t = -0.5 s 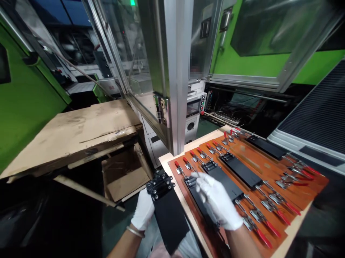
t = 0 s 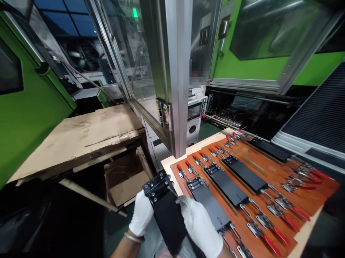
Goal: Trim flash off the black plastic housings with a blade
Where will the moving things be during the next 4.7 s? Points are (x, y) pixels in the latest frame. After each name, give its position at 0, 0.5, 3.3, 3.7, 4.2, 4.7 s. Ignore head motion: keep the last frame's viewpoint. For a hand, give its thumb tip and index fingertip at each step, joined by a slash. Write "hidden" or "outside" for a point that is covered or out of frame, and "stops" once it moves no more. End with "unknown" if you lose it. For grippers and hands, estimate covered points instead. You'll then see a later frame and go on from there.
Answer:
black plastic housing: (167, 211) (166, 210) hidden (153, 185) (158, 194) (163, 223)
thin metal trimming blade: (176, 196) (175, 193) (158, 202) (156, 200) (168, 218) (174, 209)
right hand: (185, 204)/(175, 202) (178, 205)/(171, 206) (159, 212)/(152, 215) (162, 197)/(160, 187) (174, 202)/(165, 196) (172, 212)/(166, 210)

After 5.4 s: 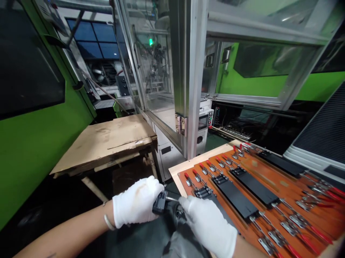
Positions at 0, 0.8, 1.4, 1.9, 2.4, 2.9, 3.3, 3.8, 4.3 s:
black plastic housing: (164, 206) (163, 205) (166, 207) (165, 209) (166, 204) (171, 203) (173, 208) stops
thin metal trimming blade: (175, 200) (175, 200) (186, 191) (187, 192) (179, 202) (182, 208) (182, 214) (182, 208) (182, 208)
left hand: (157, 208)/(158, 200) (157, 206)/(158, 200) (161, 207)/(161, 201) (161, 209)/(161, 204) (160, 207)/(160, 205) (161, 205)/(163, 204) (163, 212)/(165, 209) stops
right hand: (189, 206)/(185, 210) (189, 207)/(189, 216) (195, 200)/(192, 205) (195, 201)/(192, 207) (190, 208)/(195, 219) (190, 212)/(196, 227) (191, 217)/(201, 231) (192, 218)/(198, 238) (190, 221)/(198, 242)

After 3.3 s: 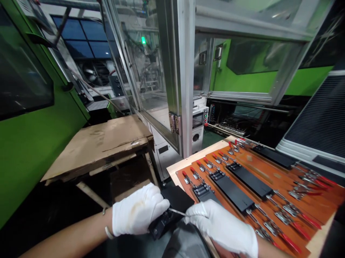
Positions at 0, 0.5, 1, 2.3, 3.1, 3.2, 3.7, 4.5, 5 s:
black plastic housing: (171, 208) (172, 205) (171, 206) (171, 206) (185, 235) (192, 248) (189, 218) (165, 214) (165, 211)
thin metal trimming blade: (181, 214) (180, 207) (180, 207) (179, 215) (190, 192) (185, 213) (202, 203) (170, 193) (169, 191)
left hand: (162, 212)/(163, 210) (163, 210)/(165, 207) (162, 211)/(164, 209) (160, 211)/(162, 210) (165, 235)/(166, 239) (163, 255)/outside (170, 211)/(178, 206) (158, 192)/(164, 189) (156, 192)/(163, 194)
right hand: (189, 216)/(200, 229) (190, 217)/(196, 236) (188, 220)/(196, 240) (180, 229)/(185, 253) (191, 215)/(187, 205) (194, 242)/(192, 228) (193, 217)/(186, 212) (173, 198)/(169, 204) (172, 200)/(165, 204)

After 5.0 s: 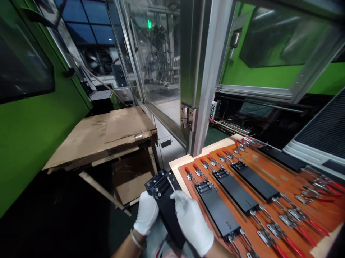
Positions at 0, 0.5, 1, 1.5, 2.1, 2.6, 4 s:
black plastic housing: (168, 208) (170, 209) (173, 209) (174, 208) (175, 208) (174, 208) (179, 207)
thin metal trimming blade: (173, 188) (174, 190) (185, 189) (174, 194) (178, 192) (172, 195) (185, 185)
left hand: (159, 189)/(166, 190) (162, 189)/(169, 191) (164, 188)/(169, 187) (167, 189)/(172, 192) (169, 189)/(173, 192) (169, 187)/(173, 192) (173, 188)/(176, 192)
right hand: (176, 198)/(169, 201) (177, 199)/(170, 205) (188, 194)/(180, 197) (184, 200)/(176, 203) (185, 202)/(176, 204) (180, 205)/(174, 208) (187, 193)/(179, 198)

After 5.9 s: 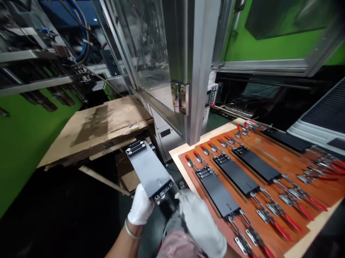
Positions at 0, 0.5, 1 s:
black plastic housing: (150, 170) (144, 169) (143, 165)
thin metal trimming blade: (176, 186) (168, 192) (158, 198)
left hand: (161, 182)/(163, 186) (156, 181)/(161, 178) (159, 180)/(164, 178)

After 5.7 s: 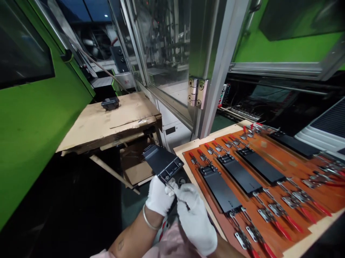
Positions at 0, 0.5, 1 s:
black plastic housing: (163, 163) (167, 167) (172, 170)
thin metal trimming blade: (171, 186) (202, 173) (195, 182)
left hand: (170, 173)/(163, 181) (176, 175)/(173, 179) (183, 178)/(182, 180)
right hand: (185, 199)/(173, 197) (202, 185)/(199, 178) (201, 188)/(197, 182)

